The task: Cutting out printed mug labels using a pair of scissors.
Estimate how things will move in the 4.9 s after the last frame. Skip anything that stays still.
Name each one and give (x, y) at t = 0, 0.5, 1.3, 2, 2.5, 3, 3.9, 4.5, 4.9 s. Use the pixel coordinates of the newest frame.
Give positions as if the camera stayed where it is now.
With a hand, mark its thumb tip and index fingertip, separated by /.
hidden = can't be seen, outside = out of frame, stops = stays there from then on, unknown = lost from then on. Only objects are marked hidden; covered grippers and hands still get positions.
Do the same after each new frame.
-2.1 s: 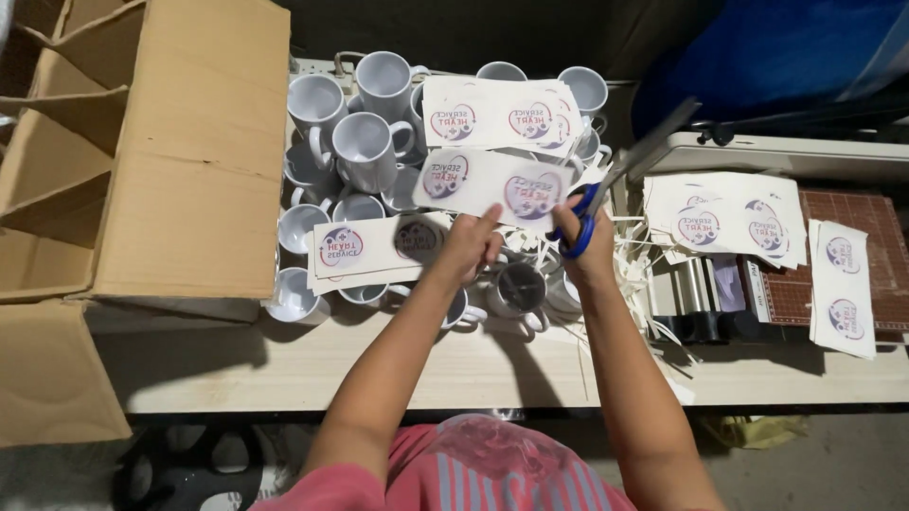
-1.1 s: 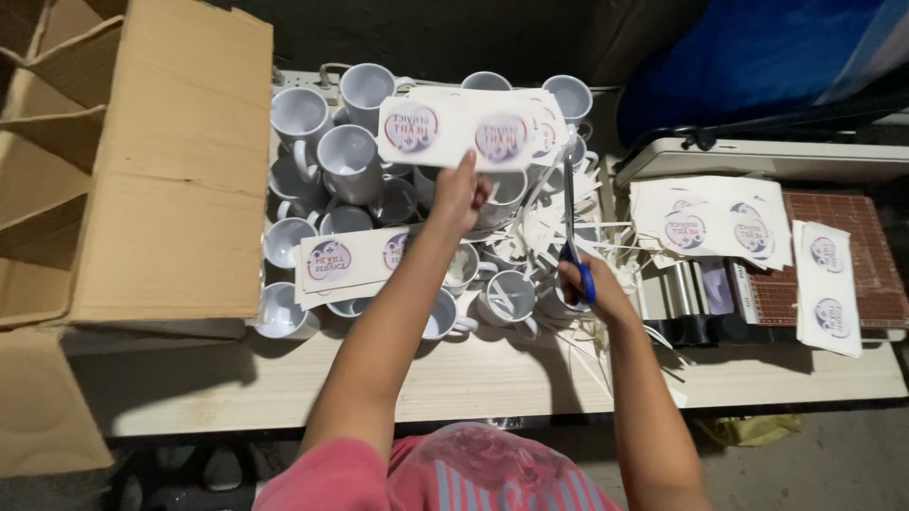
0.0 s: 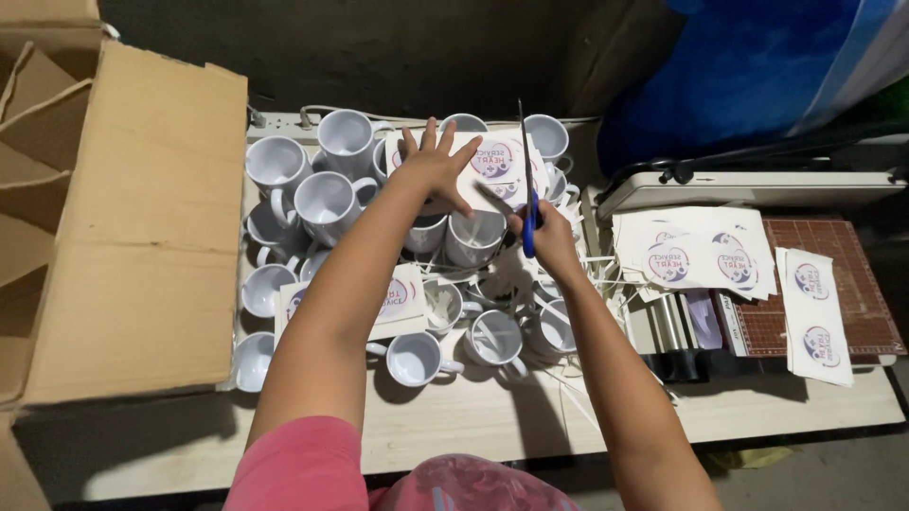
blue-handled scissors: (530, 196) (544, 158) (538, 135) (566, 126) (562, 144) (551, 143) (535, 142) (414, 281) (421, 278)
printed mug label: (469, 156) (466, 163) (454, 164) (472, 144) (470, 159) (463, 163) (452, 170) (446, 175) (446, 175)
stack of printed labels: (472, 170) (470, 152) (453, 161) (468, 139) (466, 154) (457, 162) (449, 170) (446, 177) (446, 177)
left hand: (465, 224)/(480, 138) (468, 208)/(481, 140) (395, 155)/(384, 161) (414, 142)/(416, 128) (409, 163)/(401, 137) (406, 170)/(393, 131) (398, 177)/(373, 149) (376, 321)/(352, 295) (391, 326)/(359, 298)
right hand: (509, 220)/(520, 220) (524, 184)/(535, 182) (518, 163)/(541, 162) (540, 151)/(552, 146) (532, 168)/(541, 154) (524, 170)/(533, 156) (536, 174)/(541, 162) (411, 304)/(416, 293) (406, 306)/(412, 295)

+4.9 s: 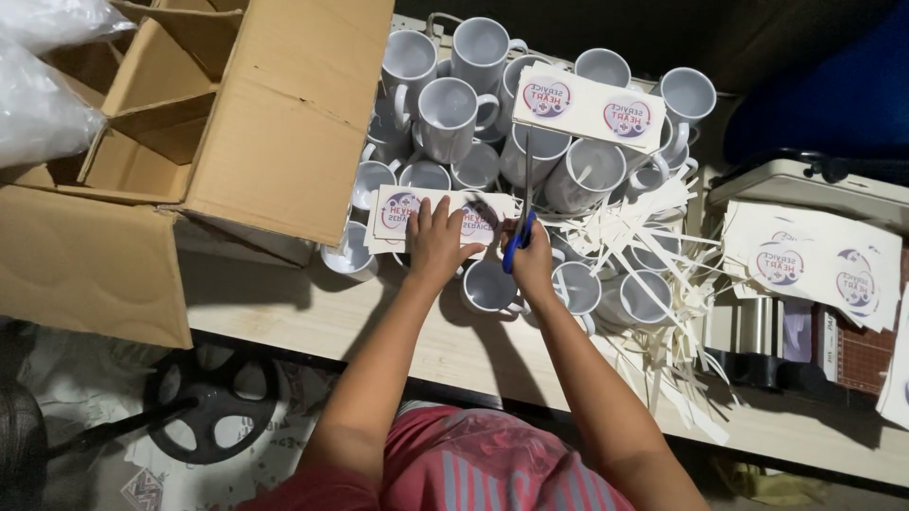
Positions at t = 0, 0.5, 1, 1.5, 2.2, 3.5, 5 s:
blue-handled scissors: (525, 210) (519, 221) (506, 220) (511, 219) (525, 213) (662, 226) (599, 262)
printed mug label: (438, 219) (438, 219) (438, 219) (438, 219) (437, 215) (560, 211) (537, 178)
left hand: (480, 249)/(459, 213) (488, 249)/(459, 213) (482, 250)/(457, 217) (482, 249)/(455, 212) (468, 240)/(464, 212) (529, 219)/(544, 238) (537, 189)/(546, 192)
right hand: (503, 233)/(510, 224) (505, 239)/(518, 228) (502, 245)/(513, 234) (491, 247)/(505, 228) (496, 226)/(502, 225) (611, 239)/(624, 236) (590, 301)/(566, 288)

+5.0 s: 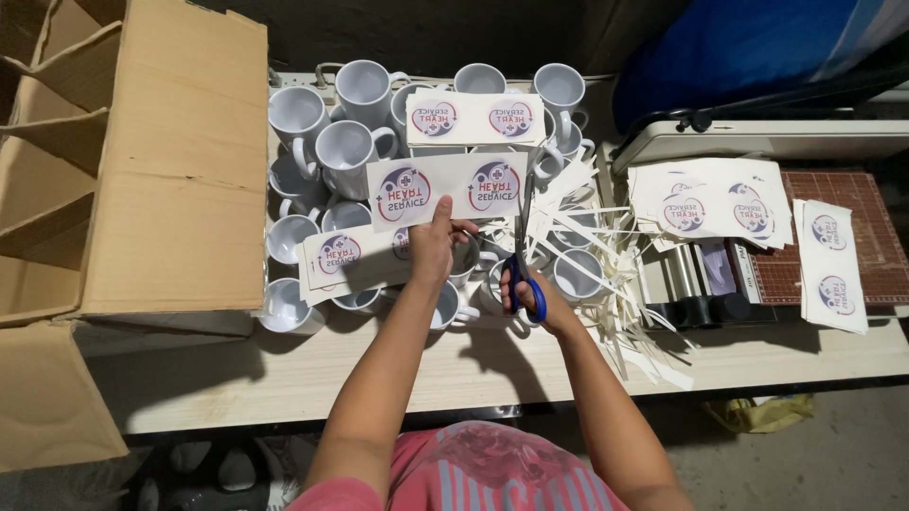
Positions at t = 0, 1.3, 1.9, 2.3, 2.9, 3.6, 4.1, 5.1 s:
blue-handled scissors: (521, 248) (559, 227) (596, 179) (562, 202) (513, 252) (513, 251) (512, 249) (522, 245)
printed mug label: (447, 189) (471, 217) (477, 231) (450, 200) (429, 187) (432, 189) (433, 191) (449, 199)
left hand: (446, 198)/(457, 198) (459, 214)/(455, 229) (437, 210)/(458, 223) (477, 204)/(481, 219) (462, 189)/(468, 200) (465, 190)/(471, 203) (464, 190)/(471, 201) (476, 205)/(480, 224)
right hand: (521, 285)/(503, 281) (557, 241)/(539, 246) (545, 201)/(555, 198) (529, 225)/(536, 219) (518, 288)/(496, 281) (514, 284)/(500, 282) (500, 279)/(503, 286) (508, 265)/(505, 273)

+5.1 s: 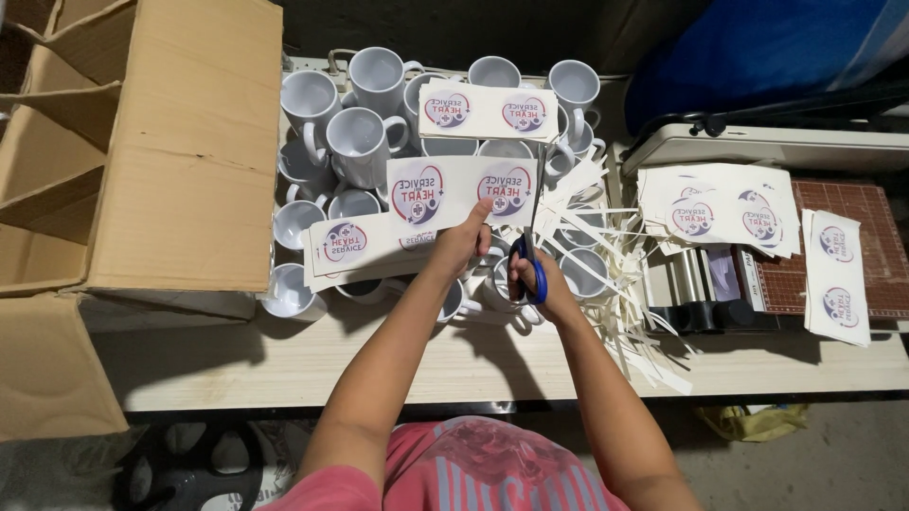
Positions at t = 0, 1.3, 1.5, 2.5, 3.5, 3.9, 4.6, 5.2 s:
blue-handled scissors: (531, 241) (573, 90) (564, 99) (421, 211) (423, 214) (425, 206) (543, 167) (564, 191)
printed mug label: (462, 192) (497, 105) (493, 111) (482, 109) stops
printed mug label: (376, 238) hidden hidden (366, 240) (368, 236) (365, 226) (430, 180) (451, 169)
left hand: (488, 199)/(490, 218) (443, 121)/(449, 134) (444, 129)/(438, 143) (322, 248)/(312, 236) (332, 244)/(323, 234) (328, 227)/(329, 211) (463, 235)/(458, 224) (462, 180)/(473, 190)
right hand: (517, 260)/(513, 269) (552, 114)/(566, 110) (547, 127)/(569, 120) (423, 233)/(433, 224) (432, 238)/(434, 227) (421, 231)/(429, 219) (504, 178)/(515, 179) (537, 207)/(539, 208)

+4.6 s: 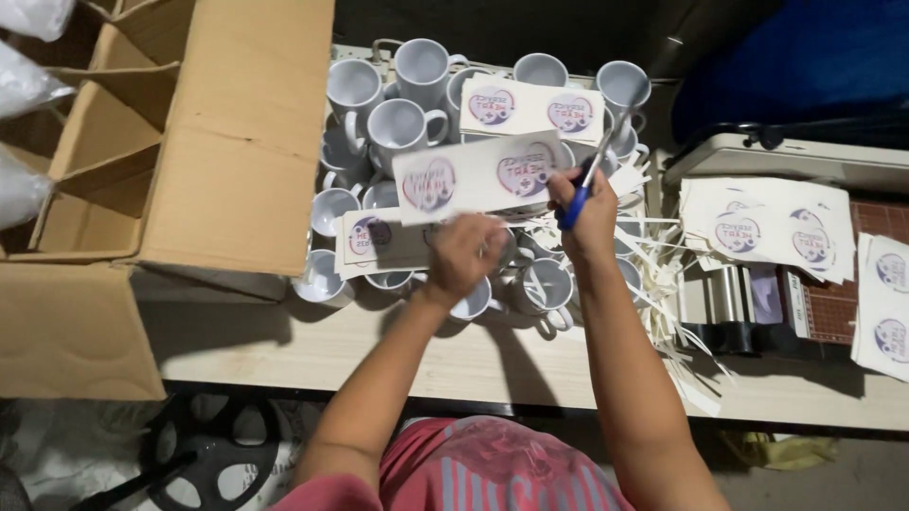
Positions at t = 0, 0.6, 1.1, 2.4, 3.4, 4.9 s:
blue-handled scissors: (591, 170) (610, 197) (574, 246) (579, 239) (600, 159) (576, 238)
printed mug label: (477, 177) (493, 168) (504, 160) (520, 175) (539, 255) (481, 156)
left hand: (503, 234)/(499, 223) (504, 178)/(515, 188) (514, 171)/(525, 184) (521, 183)/(532, 209) (527, 269)/(515, 275) (513, 164)/(515, 168)
right hand: (549, 179)/(560, 181) (580, 210)/(582, 211) (569, 283)/(549, 274) (570, 261)/(556, 263) (567, 192)/(583, 187) (556, 260)/(553, 251)

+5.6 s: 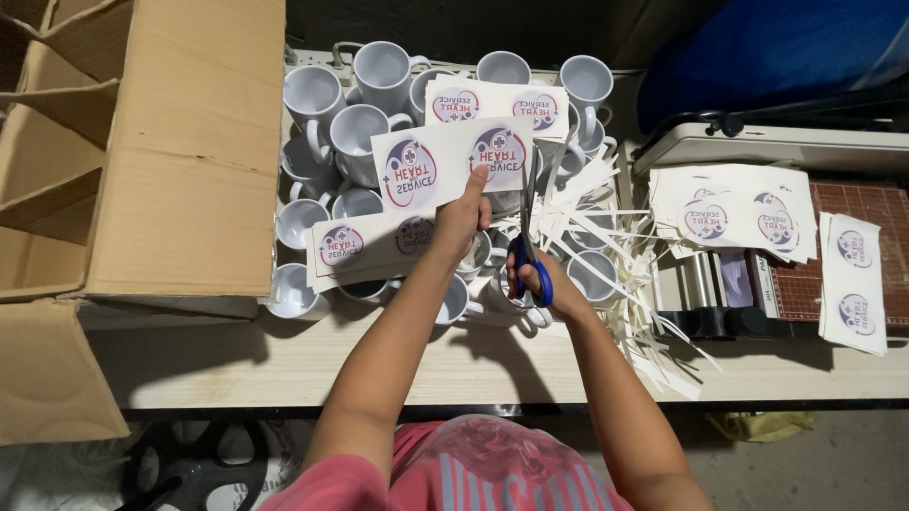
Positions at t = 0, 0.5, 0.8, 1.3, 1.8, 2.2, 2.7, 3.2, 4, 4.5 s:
blue-handled scissors: (527, 237) (524, 236) (528, 235) (532, 235) (566, 185) (549, 218) (515, 246) (512, 247) (508, 248) (520, 243)
printed mug label: (453, 160) (454, 163) (467, 170) (469, 174) (501, 174) (491, 118) (481, 109) (481, 110) (479, 116) (496, 129)
left hand: (482, 166)/(488, 173) (481, 167)/(488, 173) (488, 178)/(497, 202) (495, 188)/(497, 209) (498, 214)/(496, 220) (462, 151)/(465, 165) (454, 149)/(458, 159) (453, 150)/(455, 161) (453, 157)/(455, 166) (467, 164)/(474, 173)
right hand: (527, 270)/(510, 267) (509, 262)/(512, 273) (519, 256)/(514, 264) (516, 253)/(518, 264) (530, 220)/(535, 216) (533, 239)/(525, 238) (518, 284)/(496, 275) (515, 285)/(495, 279) (498, 273)/(497, 282) (500, 252)/(505, 264)

